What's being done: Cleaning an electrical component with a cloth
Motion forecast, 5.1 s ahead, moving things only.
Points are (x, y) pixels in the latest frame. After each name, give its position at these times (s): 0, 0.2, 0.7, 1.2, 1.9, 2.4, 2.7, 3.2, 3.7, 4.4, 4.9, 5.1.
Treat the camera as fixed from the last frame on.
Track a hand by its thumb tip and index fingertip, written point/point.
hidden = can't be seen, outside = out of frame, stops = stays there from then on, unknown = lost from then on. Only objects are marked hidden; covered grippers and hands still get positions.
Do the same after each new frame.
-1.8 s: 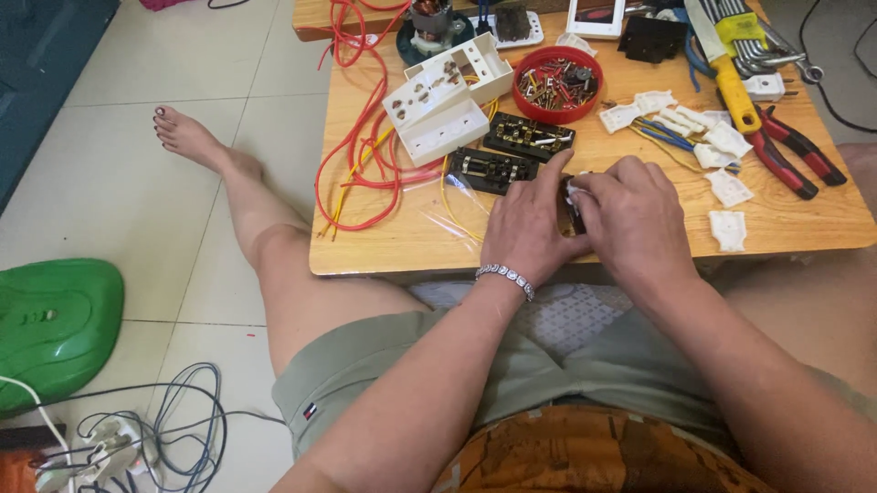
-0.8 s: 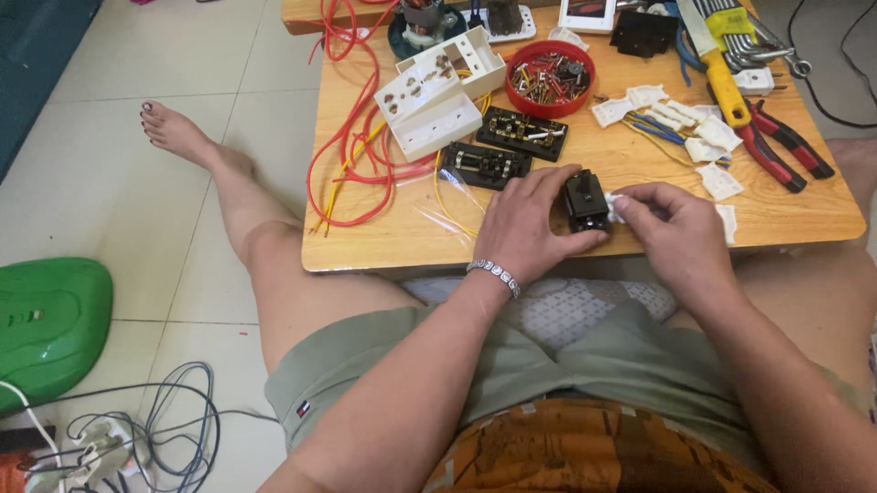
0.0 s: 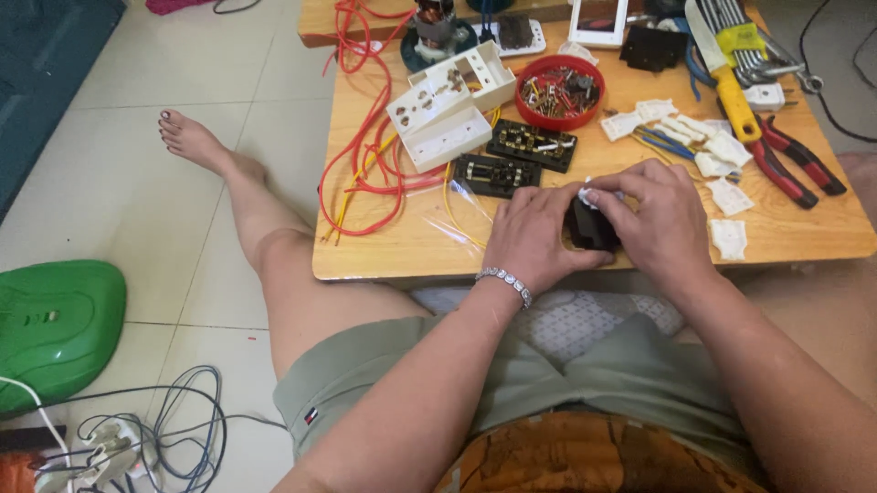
black plastic electrical component: (589, 223) (586, 219) (595, 222) (594, 221) (599, 212) (593, 214) (597, 213) (587, 219) (581, 212) (576, 213) (584, 208) (576, 212)
small white cleaning cloth: (586, 194) (595, 210) (599, 187) (595, 185) (611, 174) (620, 198) (623, 209) (621, 207) (623, 191) (595, 205) (618, 190) (592, 196)
left hand: (607, 260)/(580, 189) (599, 258)/(576, 184) (605, 260)/(580, 193) (605, 259)/(576, 199) (606, 252)/(577, 191) (611, 254)/(590, 170) (619, 249)/(595, 175) (595, 248)/(577, 200) (593, 232)/(580, 190) (596, 234)/(578, 190) stops
right hand: (595, 201)/(594, 187) (603, 214)/(601, 208) (603, 189)/(612, 186) (600, 185)/(606, 184) (619, 174)/(628, 179) (623, 205)/(629, 194) (614, 219)/(615, 207) (620, 213)/(618, 199) (609, 198)/(619, 178) (606, 208)/(605, 195) (629, 186)/(635, 180) (600, 193)/(605, 188)

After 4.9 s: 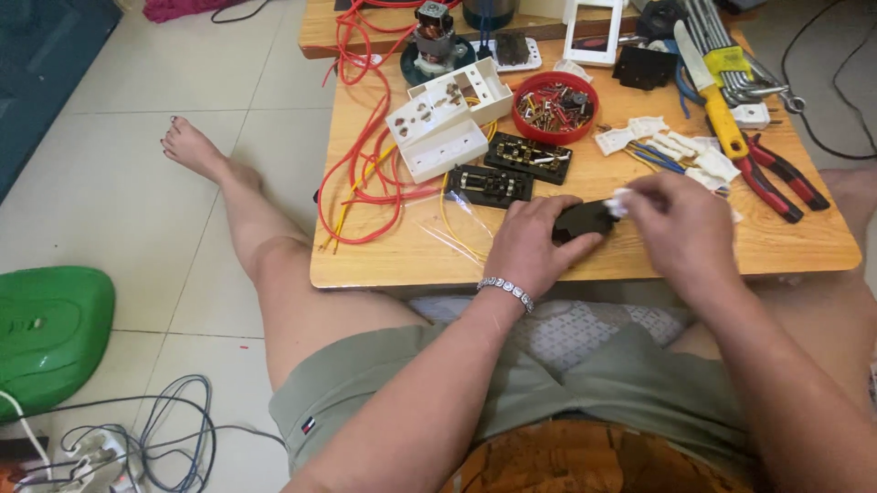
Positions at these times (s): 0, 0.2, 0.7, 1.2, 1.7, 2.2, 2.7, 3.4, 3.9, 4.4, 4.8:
black plastic electrical component: (584, 220) (576, 224) (579, 223) (576, 215) (555, 215) (561, 216) (557, 217) (577, 213) (557, 207) (558, 209) (566, 209)
small white cleaning cloth: (617, 204) (592, 209) (598, 198) (603, 202) (563, 210) (570, 195) (566, 202) (607, 189) (584, 210) (570, 213) (597, 176)
left hand: (592, 240)/(575, 207) (594, 239)/(573, 206) (596, 242)/(579, 202) (575, 243)/(579, 199) (576, 232)/(561, 179) (581, 235)/(564, 179) (580, 235)/(566, 179) (584, 236)/(568, 181) (582, 230)/(561, 186) (584, 231)/(571, 185) (584, 230)/(570, 186)
right hand: (628, 200)/(633, 194) (600, 206)/(604, 201) (601, 203)/(605, 195) (614, 203)/(616, 194) (566, 211)/(567, 198) (574, 199)/(577, 188) (572, 202)/(572, 191) (621, 186)/(608, 193) (591, 210)/(592, 196) (581, 211)/(580, 203) (604, 175)/(605, 169)

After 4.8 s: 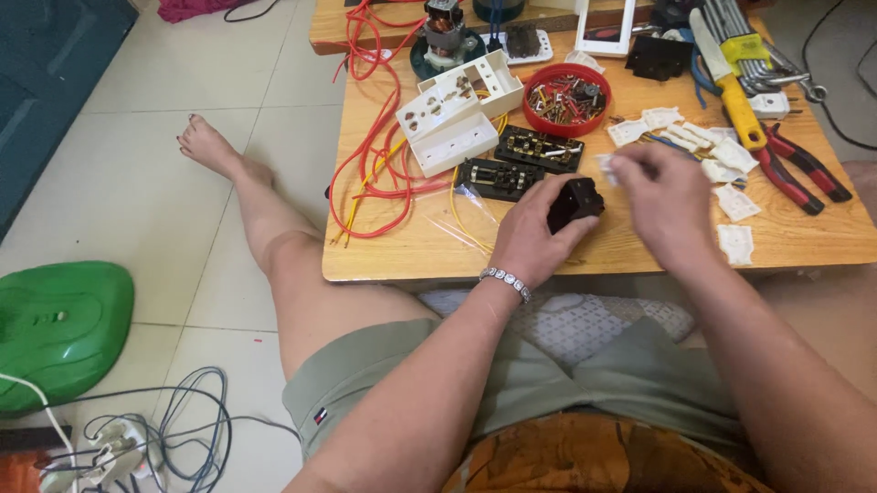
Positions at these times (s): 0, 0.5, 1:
small white cleaning cloth: (607, 168) (620, 173) (586, 177)
right hand: (614, 168)/(616, 161) (630, 164)/(629, 165) (593, 163)/(594, 159)

